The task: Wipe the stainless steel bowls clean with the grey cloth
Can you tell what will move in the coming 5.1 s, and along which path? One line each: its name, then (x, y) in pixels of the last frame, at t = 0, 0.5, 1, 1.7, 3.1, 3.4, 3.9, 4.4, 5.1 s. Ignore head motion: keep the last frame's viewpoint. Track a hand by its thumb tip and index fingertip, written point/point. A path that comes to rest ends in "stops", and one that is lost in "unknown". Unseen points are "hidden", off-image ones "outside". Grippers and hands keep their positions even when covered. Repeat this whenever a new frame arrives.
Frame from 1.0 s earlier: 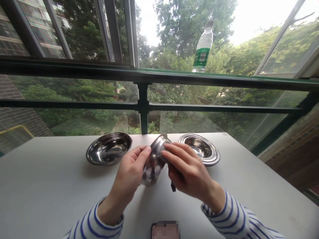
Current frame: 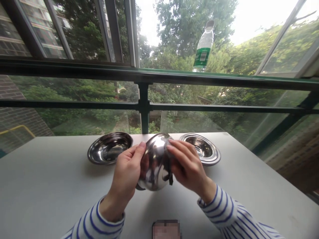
stainless steel bowl: (156, 163) (155, 162) (156, 157) (159, 161) (152, 161) (152, 167) (151, 159) (146, 150) (141, 173)
grey cloth: (171, 163) (171, 162) (171, 166) (163, 161) (179, 166) (175, 168) (180, 164) (174, 156) (164, 172)
left hand: (147, 145)/(147, 158) (147, 143)/(147, 155) (152, 146)/(152, 163) (158, 152)/(160, 167) (143, 143)/(144, 148) (145, 146)/(147, 149) (134, 140)/(138, 139) (124, 139)/(130, 132) (122, 160)/(129, 153)
right hand: (173, 163)/(165, 149) (173, 161)/(165, 147) (173, 163)/(165, 149) (173, 169)/(161, 156) (178, 152)/(171, 141) (176, 158)/(166, 145) (181, 150)/(172, 136) (175, 157)/(174, 136) (173, 179)/(160, 170)

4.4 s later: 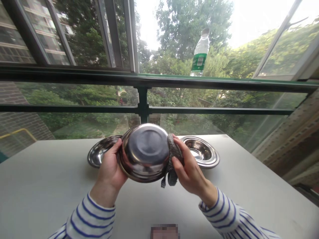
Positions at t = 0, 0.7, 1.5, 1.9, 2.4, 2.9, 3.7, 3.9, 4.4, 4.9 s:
stainless steel bowl: (146, 153) (140, 176) (141, 193) (140, 198) (143, 198) (144, 199) (144, 200) (144, 204) (143, 202) (148, 204)
grey cloth: (173, 159) (162, 176) (151, 183) (147, 190) (150, 181) (157, 172) (148, 187) (149, 181) (146, 197) (151, 182)
left hand: (123, 142)/(129, 135) (121, 163)/(129, 156) (123, 176)/(130, 170) (124, 180)/(132, 174) (128, 181)/(135, 176) (128, 181)/(135, 175) (128, 182)/(135, 179) (129, 183)/(135, 180) (127, 182)/(131, 180) (130, 183)/(137, 177)
right hand: (174, 159)/(173, 139) (172, 182)/(158, 173) (162, 195)/(150, 181) (155, 201)/(146, 193) (156, 195)/(146, 187) (162, 181)/(152, 174) (152, 202)/(144, 191) (153, 199)/(145, 190) (151, 211)/(143, 206) (157, 199)/(148, 192)

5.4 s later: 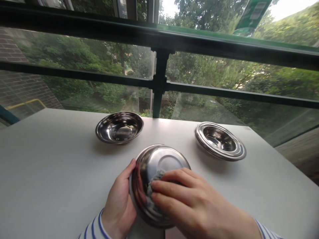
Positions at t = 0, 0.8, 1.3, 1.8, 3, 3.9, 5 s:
stainless steel bowl: (159, 185) (163, 186) (164, 189) (165, 188) (167, 192) (163, 186) (159, 182)
grey cloth: (156, 184) (157, 185) (164, 162) (168, 198) (168, 159) (174, 153) hidden
left hand: (140, 162)/(148, 160) (142, 162)/(152, 159) (144, 162)/(153, 159) (143, 162)/(153, 159) (148, 163)/(155, 162) (143, 161)/(152, 157) (138, 158)/(146, 152)
right hand: (163, 201)/(153, 190) (167, 199)/(153, 193) (172, 177)/(159, 170) (178, 237)/(163, 229) (169, 177)/(157, 166) (178, 164)/(165, 155) (178, 161)/(164, 152)

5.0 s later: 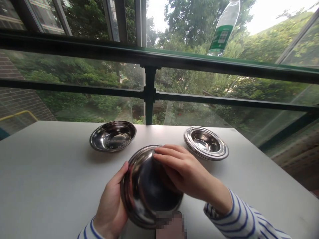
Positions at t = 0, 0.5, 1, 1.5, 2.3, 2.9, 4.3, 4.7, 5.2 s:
stainless steel bowl: (152, 187) (140, 176) (140, 175) (145, 176) (145, 177) (147, 178) (151, 185) (150, 184) (146, 178)
grey cloth: hidden (162, 157) (152, 170) (149, 168) (146, 180) (164, 160) (157, 166) (151, 175) (153, 179)
left hand: (132, 165)/(140, 159) (118, 163)/(126, 153) (119, 163)/(125, 153) (125, 164)/(131, 158) (125, 164)/(132, 155) (125, 164)/(132, 158) (131, 166)/(139, 161) (131, 165)/(139, 161) (127, 163)/(135, 159)
right hand: (168, 165)/(154, 157) (166, 169)/(153, 162) (161, 186)/(148, 177) (157, 186)/(144, 178) (157, 202)/(139, 198) (166, 169)/(158, 164) (161, 172)/(153, 165) (157, 178)/(150, 171) (157, 189)/(147, 183)

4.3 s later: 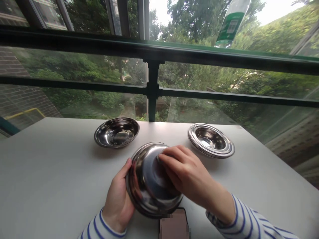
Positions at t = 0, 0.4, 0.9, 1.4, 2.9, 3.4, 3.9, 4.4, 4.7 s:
stainless steel bowl: (155, 180) (154, 179) (150, 173) (152, 174) (156, 180) (155, 178) (152, 175) (147, 172) (148, 172)
grey cloth: (161, 161) (155, 170) (157, 174) (155, 172) (161, 162) (161, 160) (167, 159) (157, 173) (150, 172)
left hand: (134, 161)/(143, 156) (135, 160)/(143, 157) (131, 159)/(138, 155) (132, 159)/(140, 155) (139, 160)/(146, 157) (136, 160)/(144, 156) (132, 159)/(140, 155) (128, 158)/(134, 152) (129, 157)/(136, 151)
right hand: (165, 168)/(157, 160) (161, 174)/(154, 167) (160, 184)/(151, 178) (161, 185)/(153, 178) (164, 173)/(157, 167) (166, 170)/(159, 164) (171, 162)/(164, 159) (166, 181)/(157, 178) (159, 188)/(147, 181)

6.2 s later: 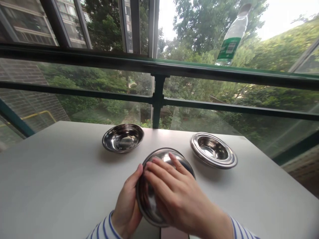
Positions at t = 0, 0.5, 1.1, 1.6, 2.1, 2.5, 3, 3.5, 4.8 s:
stainless steel bowl: (165, 186) (154, 179) (145, 168) (147, 172) (153, 178) (159, 181) (160, 177) (161, 177) (156, 181)
grey cloth: (159, 161) (181, 177) (157, 165) (160, 160) (173, 166) (153, 154) (148, 164) (147, 174) (187, 176)
left hand: (145, 167)/(152, 163) (134, 162)/(142, 156) (124, 160)/(131, 154) (128, 161)/(135, 152) (134, 160)/(142, 154) (139, 162)/(148, 156) (141, 161)/(147, 159) (143, 160)/(149, 163) (135, 159)/(143, 154)
right hand: (154, 194)/(143, 176) (176, 158)/(168, 146) (160, 191)/(148, 177) (166, 179)/(156, 161) (173, 165)/(165, 149) (151, 179)/(141, 162) (148, 198)/(137, 182) (142, 215)/(133, 195) (179, 145)/(169, 142)

